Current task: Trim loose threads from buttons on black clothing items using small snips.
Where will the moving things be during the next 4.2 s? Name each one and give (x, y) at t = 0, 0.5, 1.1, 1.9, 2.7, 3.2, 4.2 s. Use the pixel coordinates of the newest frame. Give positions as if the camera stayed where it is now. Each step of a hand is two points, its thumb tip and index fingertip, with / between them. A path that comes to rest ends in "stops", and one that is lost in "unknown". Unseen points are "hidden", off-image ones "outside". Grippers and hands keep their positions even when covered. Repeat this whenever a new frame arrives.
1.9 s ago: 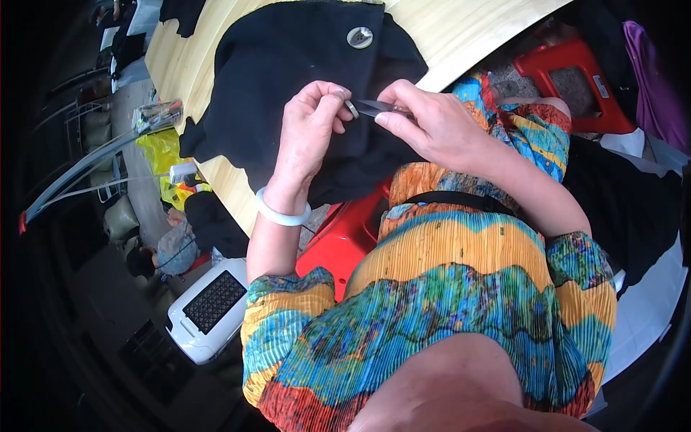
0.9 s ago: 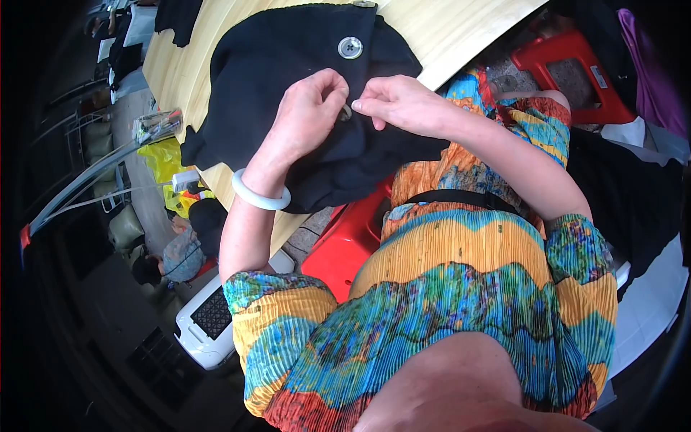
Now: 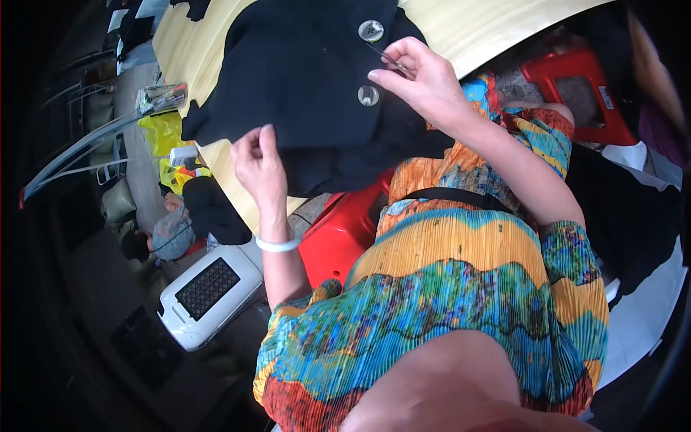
small metal thread snips: (393, 63) (392, 57) (391, 51) (386, 56) (391, 31) (385, 25) outside
black cardigan with large buttons: (313, 92) (313, 95) (310, 88) (295, 79) (303, 87) (289, 86) (283, 96)
left hand: (264, 127)/(259, 130) (316, 104)/(297, 99) (288, 56)/(279, 64) (365, 91)/(327, 63) (283, 50)/(289, 53) (343, 54)/(319, 35) (235, 24)/(249, 24)
right hand: (376, 73)/(388, 61) outside (366, 61)/(374, 44) (367, 74)/(359, 60) (360, 44)/(358, 35) (353, 39)/(358, 35) (315, 14)/(310, 11)

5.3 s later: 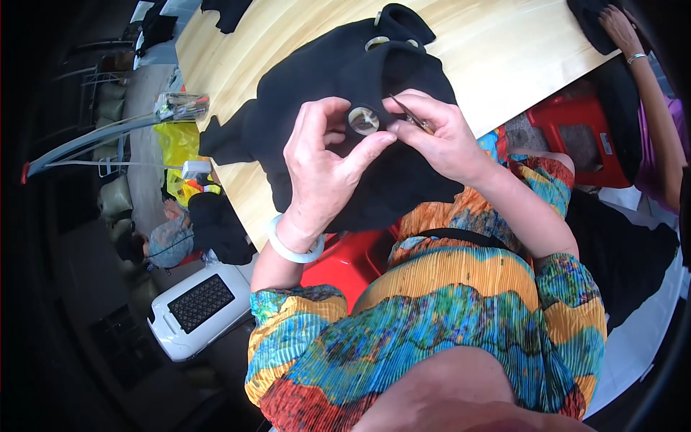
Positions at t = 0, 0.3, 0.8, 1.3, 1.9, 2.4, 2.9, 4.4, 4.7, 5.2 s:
small metal thread snips: (415, 118) (414, 122) (414, 119) (417, 119) (416, 120) (438, 98) (425, 123) (468, 59) (427, 72) (415, 72)
black cardigan with large buttons: (340, 124) (345, 128) (349, 129) (352, 130) (353, 134) (354, 141) (348, 136) (370, 141) (356, 133) (355, 128)
left hand: (386, 133)/(352, 109) (380, 122)/(361, 107) (369, 107)/(366, 104) (368, 99)/(368, 104) (364, 94)/(367, 102) (370, 93)/(374, 99) (394, 128)/(392, 132) (360, 78)/(371, 76) (333, 63)/(350, 60) (352, 94)/(335, 81)
right hand: (393, 126)/(378, 107) (395, 124)/(383, 108) (395, 124)/(383, 110) (398, 124)/(385, 110) (399, 128)/(387, 114) (436, 112)/(435, 96) (424, 132)/(441, 122) (437, 76)/(430, 55) (401, 93)/(391, 62) (398, 90)/(385, 78)

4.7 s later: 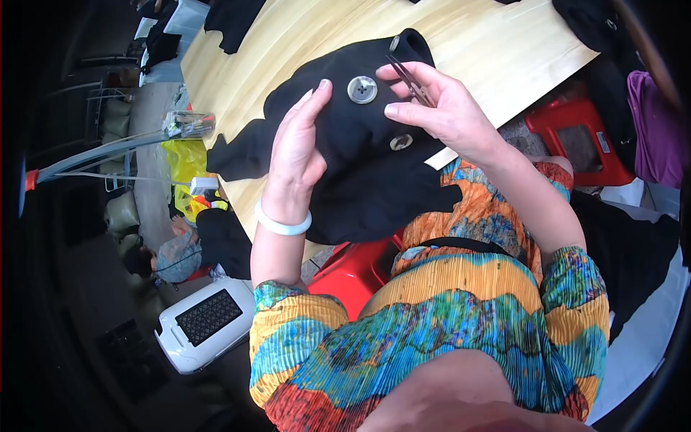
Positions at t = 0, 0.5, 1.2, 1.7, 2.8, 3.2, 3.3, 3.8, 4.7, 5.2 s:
small metal thread snips: (413, 84) (402, 84) (414, 116) (394, 85) (391, 99) (392, 108) (399, 105) (397, 125) (401, 147) (442, 104)
black cardigan with large buttons: (351, 146) (349, 141) (349, 138) (349, 149) (348, 145) (349, 148) (350, 149) (353, 150) (357, 143) (366, 140)
left hand: (326, 81)/(342, 77) (344, 110)/(329, 98) (335, 127)/(335, 123) (321, 81)/(329, 85) (312, 118)/(328, 113) (350, 118)/(349, 118) (349, 119)/(350, 120) (349, 128)/(355, 125) (359, 138)/(363, 135) (361, 144)/(328, 120)
right hand: (389, 106)/(380, 77) (386, 103)/(374, 93) (393, 133)/(383, 118) (385, 98)/(373, 99) (367, 121)/(358, 97) (377, 124)/(365, 97) (381, 125)/(370, 97) (399, 134)/(406, 113) (398, 129)/(386, 146) (438, 113)/(427, 106)

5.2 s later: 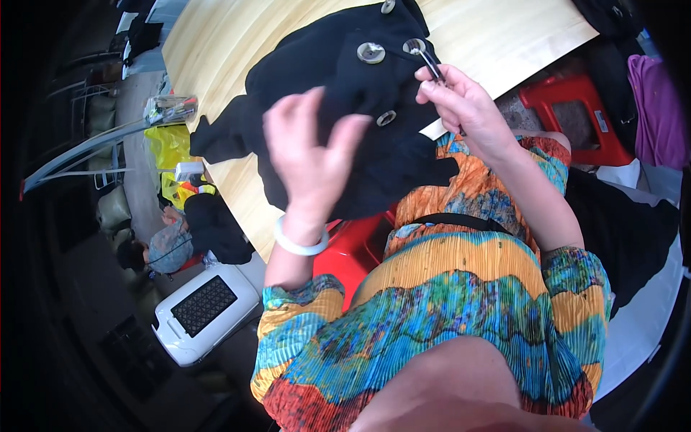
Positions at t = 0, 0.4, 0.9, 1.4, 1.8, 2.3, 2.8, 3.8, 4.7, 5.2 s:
small metal thread snips: (435, 72) (438, 78) (393, 79) hidden hidden hidden hidden outside (511, 46) (512, 52)
black cardigan with large buttons: (351, 113) (350, 123) (336, 111) (296, 148) (333, 132) (278, 112) (272, 119) (113, 60) outside outside
left hand: (346, 119)/(307, 94) (320, 74)/(323, 68) (311, 77)/(315, 67) (300, 137)/(218, 152) (380, 124)/(190, 177) (69, 130)/(67, 152) unknown
right hand: (431, 82)/(418, 75) (425, 88)/(416, 81) (366, 97)/(370, 80) unknown

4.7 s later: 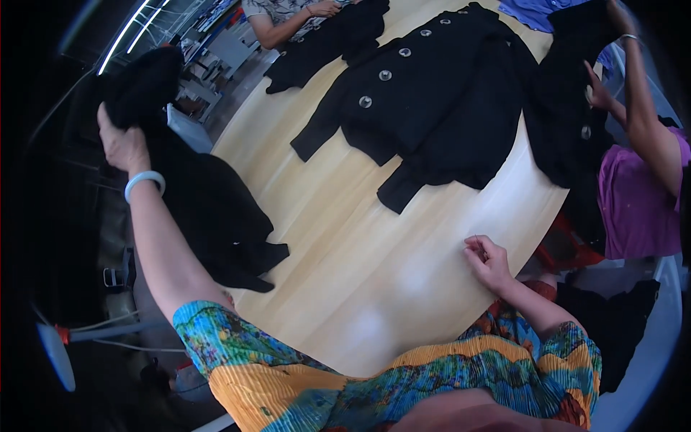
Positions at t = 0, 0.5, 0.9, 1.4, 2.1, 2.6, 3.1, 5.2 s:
small metal thread snips: (478, 251) (478, 258) (476, 253) (472, 232) (610, 395) (627, 312) (638, 361) outside
black cardigan with large buttons: (194, 194) (274, 148) (286, 155) (329, 377) stops
black cardigan with large buttons: (613, 319) (613, 319) (613, 319) (613, 319) (613, 319) (600, 317) (613, 334) hidden
left hand: (126, 122)/(105, 102) (334, 96)/(313, 87) (322, 102)/(309, 103) (370, 88)/(353, 79) (615, 354)/(633, 337) (616, 296)/(626, 276) (627, 296)/(627, 289) unknown
right hand: (468, 252)/(470, 242) (466, 260)/(468, 252) (464, 252)/(466, 247) (463, 234)/(464, 234) (610, 391)/(605, 389) (620, 320)/(627, 304) (637, 356)/(641, 351) outside

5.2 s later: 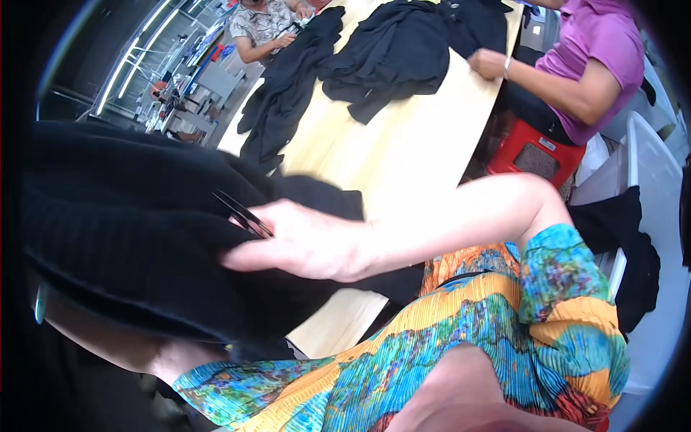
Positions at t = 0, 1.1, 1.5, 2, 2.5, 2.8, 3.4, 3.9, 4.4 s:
small metal thread snips: (246, 217) (455, 148) (436, 143) (391, 135) (409, 155) (420, 169) (408, 155) (408, 155) (401, 150)
black cardigan with large buttons: (173, 232) (376, 231) (368, 230) (367, 230) (364, 183) (377, 219) stops
left hand: (67, 167)/(93, 86) (361, 176)/(359, 169) (331, 163)/(328, 168) (352, 170)/(344, 151) (287, 125)/(287, 106) (380, 222)/(387, 208) (370, 214)/(367, 196) (395, 191)/(388, 176) (382, 188)/(380, 189)
right hand: (228, 268)/(215, 253) (442, 158)/(446, 142) (423, 152)/(425, 140) (385, 152)/(383, 143) (369, 58)/(371, 64) (422, 186)/(422, 179) (404, 173)/(401, 169) (407, 172)/(405, 168) (398, 160)/(396, 159)

